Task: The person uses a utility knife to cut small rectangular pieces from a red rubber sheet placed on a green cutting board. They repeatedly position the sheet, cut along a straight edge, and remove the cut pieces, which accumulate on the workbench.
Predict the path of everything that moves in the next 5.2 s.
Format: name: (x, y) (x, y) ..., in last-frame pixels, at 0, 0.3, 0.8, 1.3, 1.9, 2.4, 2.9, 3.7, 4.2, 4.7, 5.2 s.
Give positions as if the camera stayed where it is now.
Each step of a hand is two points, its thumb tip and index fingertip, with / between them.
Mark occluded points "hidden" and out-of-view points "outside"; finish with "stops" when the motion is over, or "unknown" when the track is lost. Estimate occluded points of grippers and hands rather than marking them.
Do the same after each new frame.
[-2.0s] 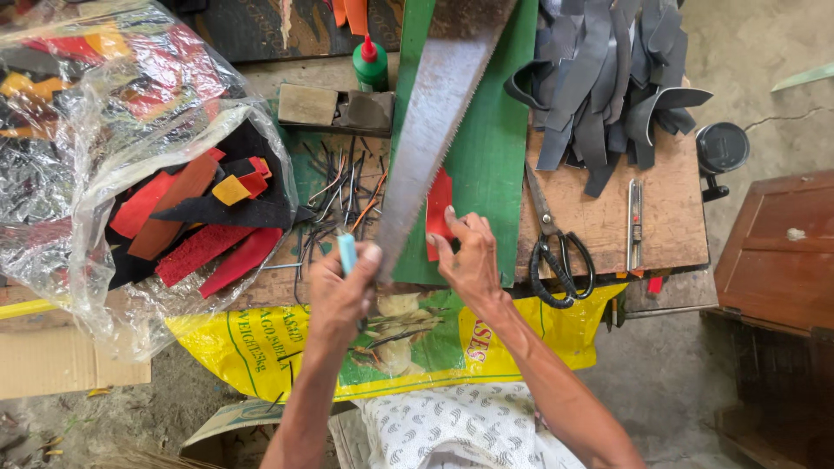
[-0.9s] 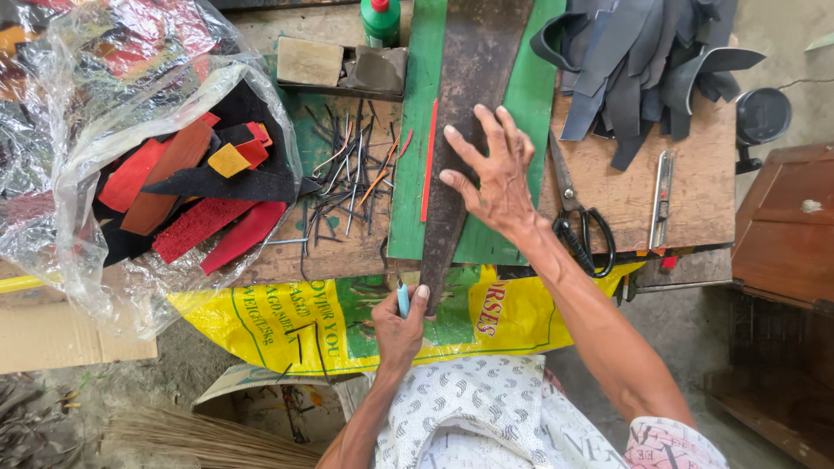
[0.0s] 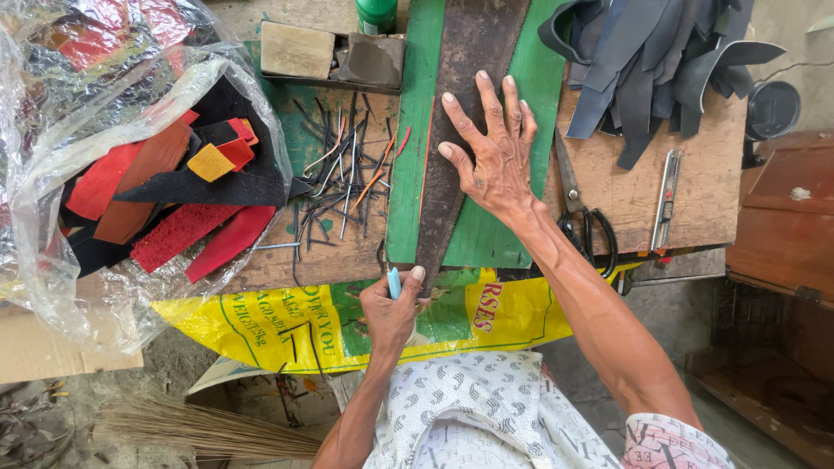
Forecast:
light blue utility knife: (394, 281) (394, 280) (394, 283) (394, 280) (394, 279) (400, 181) (376, 131) (333, 90) (350, 106) (367, 124) (423, 139)
left hand: (417, 270)/(420, 278) (418, 269)/(420, 278) (419, 269)/(421, 279) (419, 269)/(421, 278) (417, 268)/(422, 279) (402, 188)/(404, 176) (367, 121)/(381, 131) (339, 109)/(339, 87) (347, 119)/(350, 112) (362, 124)/(362, 111) (424, 146)/(429, 137)
right hand: (441, 147)/(446, 100) (442, 147)/(443, 108) (432, 199)/(443, 113) (433, 198)/(444, 114) (435, 212)/(442, 118) (442, 208)/(445, 119) (440, 208)/(441, 117) (432, 209)/(434, 121) (433, 208)/(433, 120) (436, 208)/(438, 121) (448, 203)/(441, 118)

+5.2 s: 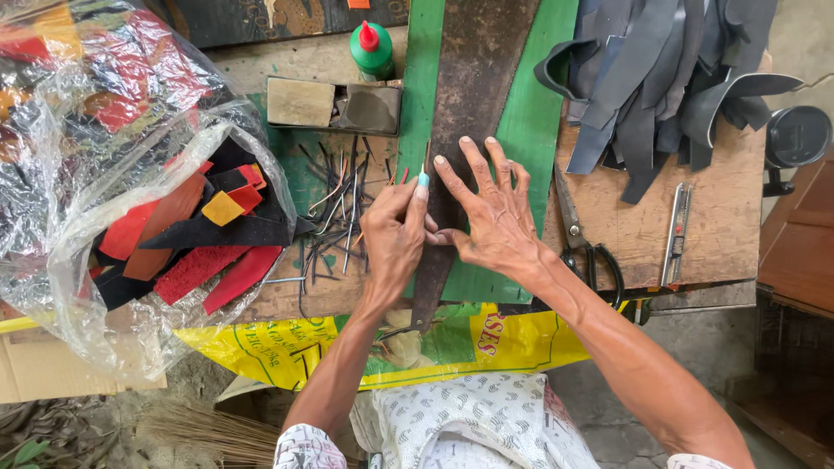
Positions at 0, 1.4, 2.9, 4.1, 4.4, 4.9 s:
light blue utility knife: (422, 182) (428, 177) (411, 258) (426, 177) (424, 211) (416, 285)
left hand: (422, 190)/(428, 180) (428, 182)/(430, 178) (411, 269)/(415, 256) (425, 180)/(427, 180) (423, 218)/(425, 212) (414, 293)/(418, 276)

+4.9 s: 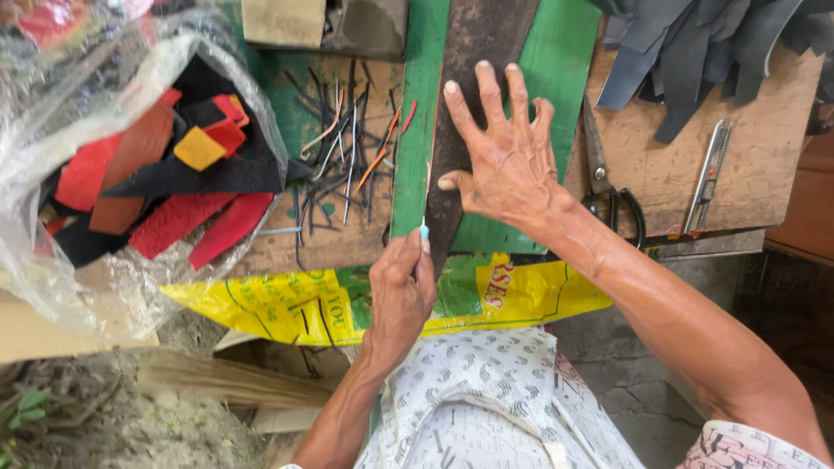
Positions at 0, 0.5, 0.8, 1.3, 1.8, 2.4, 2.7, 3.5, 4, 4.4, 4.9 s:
rusty hand saw blade: (480, 55) (480, 55) (480, 55) (480, 55) (480, 55) (480, 55) (480, 55) (420, 77) (434, 68) (467, 81) (443, 89)
light blue utility knife: (424, 234) (356, 204) (426, 126) (435, 104) (434, 101) (428, 191) (421, 239) (300, 255) (313, 253) (363, 242) (285, 223)
red rubber strip: hidden hidden hidden hidden hidden hidden hidden (443, 129) (458, 147) (513, 237) (441, 240)
left hand: (422, 244)/(426, 225) (361, 219)/(357, 197) (428, 138)/(432, 125) (434, 111)/(434, 107) (432, 108)/(434, 112) (428, 198)/(432, 188) (421, 247)/(423, 235) (328, 249)/(305, 234) (338, 248)/(317, 234) (408, 233)/(379, 210) (322, 199)/(311, 196)
right hand: (448, 187)/(454, 88) (449, 186)/(452, 87) (453, 184)/(448, 89) (456, 179)/(451, 84) (457, 178)/(450, 83) (453, 175)/(450, 82) (441, 179)/(450, 90) (456, 130)/(473, 82) (492, 145)/(503, 104) (515, 199)/(514, 167) (433, 213)/(452, 177)

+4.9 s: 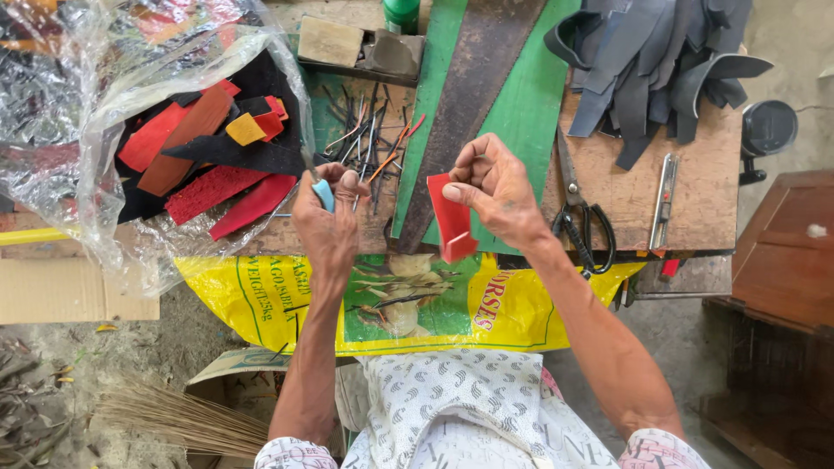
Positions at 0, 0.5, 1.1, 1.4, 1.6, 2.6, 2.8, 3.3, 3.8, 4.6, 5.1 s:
rusty hand saw blade: (469, 83) (469, 83) (469, 83) (469, 83) (469, 83) (469, 83) (469, 83) (469, 83) (469, 83) (469, 83) (497, 75)
light blue utility knife: (323, 194) (377, 223) (382, 247) (372, 227) (366, 226) (355, 219) (339, 233) (265, 224) (244, 222) (404, 234) (401, 261)
red rubber strip: (450, 218) (418, 199) (421, 196) (427, 187) (417, 216) (420, 236) (405, 205) outside hidden hidden hidden
black rubber strip: (235, 152) (235, 152) (235, 152) (235, 152) (235, 152) (235, 152) (235, 152) (235, 152) (290, 188) (460, 180) (500, 166)
left hand: (357, 177)/(347, 176) (415, 222)/(413, 212) (390, 207)/(404, 219) (412, 230)/(416, 211) (408, 228)/(411, 213) (399, 223)/(397, 219) (384, 219)/(384, 218) (293, 201)/(286, 194) (272, 197)/(276, 211) (448, 225)/(438, 203) (424, 255)/(396, 235)
right hand: (445, 194)/(462, 166) (425, 187)/(436, 164) (427, 201)/(451, 191) (434, 189)/(437, 166) (423, 205)/(411, 182) (411, 224)/(417, 228) (445, 197)/(452, 179) (460, 20)/outside (370, 202)/(359, 152) (460, 171)/(478, 141) (492, 177)/(518, 139)

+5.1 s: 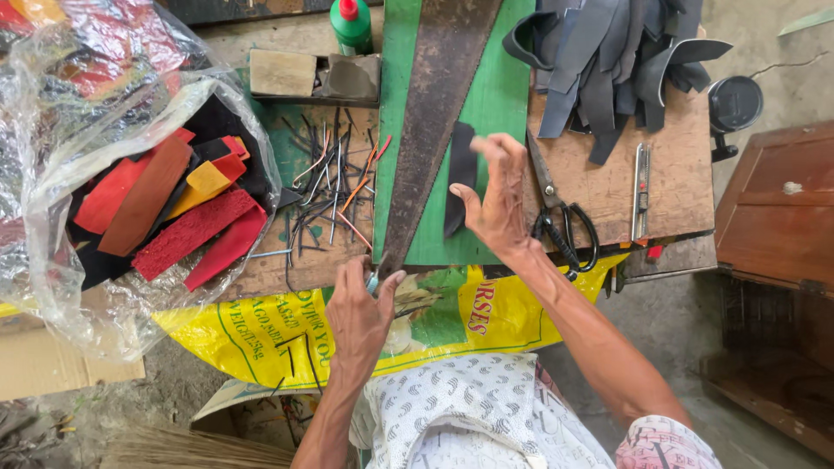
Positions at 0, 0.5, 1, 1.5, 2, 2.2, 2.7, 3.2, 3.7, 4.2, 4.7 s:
rusty hand saw blade: (439, 89) (415, 90) (411, 67) (400, 79) (399, 79) (399, 76) (442, 95) (449, 95) (443, 92) (442, 96) (379, 97)
light blue utility knife: (374, 281) (308, 250) (274, 239) (274, 235) (273, 236) (275, 234) (364, 283) (377, 304) (377, 293) (377, 293) (287, 294)
black rubber strip: (460, 176) (456, 176) (458, 175) (423, 173) (415, 161) (415, 161) (406, 159) (405, 182) stops
thin red rubber sliver: hidden (409, 200) (409, 200) (395, 201) (374, 229) (374, 236) stops
left hand: (397, 272)/(366, 255) (344, 233)/(347, 233) (310, 220)/(318, 225) (311, 217)/(319, 222) (309, 217)/(317, 220) (310, 219)/(320, 221) (391, 268)/(397, 267) (401, 283)/(405, 283) (403, 274)/(410, 287) (405, 272)/(411, 284) (311, 267)/(326, 274)
right hand: (455, 186)/(474, 147) (452, 238)/(451, 196) (452, 239)/(453, 194) (417, 233)/(412, 191) (391, 261)/(374, 244) (420, 223)/(407, 205) (435, 233)/(429, 217) (426, 182)/(429, 139) (423, 167)/(423, 127) (425, 165)/(424, 125) (415, 180)/(428, 135)

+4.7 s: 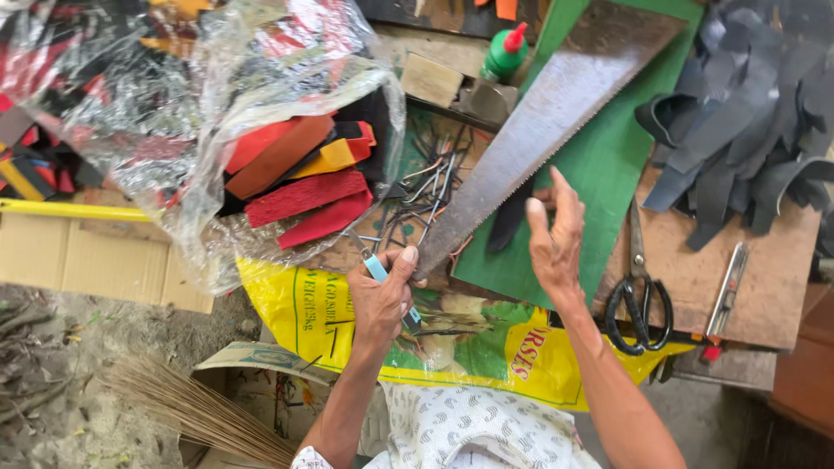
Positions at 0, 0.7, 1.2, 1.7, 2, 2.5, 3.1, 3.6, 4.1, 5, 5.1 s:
rusty hand saw blade: (547, 117) (545, 106) (545, 106) (558, 126) (554, 134) (571, 144) stops
light blue utility knife: (377, 270) (265, 162) (413, 235) (413, 254) (394, 232) (440, 309) (441, 302) stops
black rubber strip: (511, 215) (608, 221) (287, 153) stops
orange-brown rubber strip: (278, 156) (292, 134) (468, 229) (548, 218) (544, 224) (506, 195) hidden hidden hidden hidden hidden
left hand: (408, 252)/(415, 263) (286, 163)/(257, 154) (457, 236)/(454, 230) (442, 250)/(424, 234) (437, 237)/(435, 237) (469, 297)/(470, 296) (471, 296)/(468, 304) stops
right hand: (529, 202)/(553, 164) (617, 238)/(620, 220) (486, 241)/(487, 212) (555, 258)/(554, 217) (539, 273)/(547, 224) (564, 224)/(571, 204) (522, 201)/(534, 164) (525, 198)/(534, 162) (507, 233)/(536, 164) stops

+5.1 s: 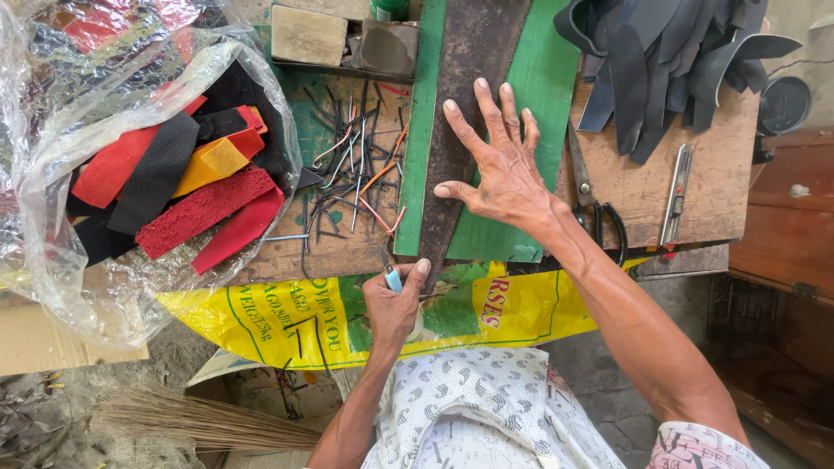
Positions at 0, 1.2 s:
rusty hand saw blade: (474, 70) (474, 47)
light blue utility knife: (394, 280) (374, 150)
left hand: (423, 264)/(424, 271) (372, 105)/(394, 121)

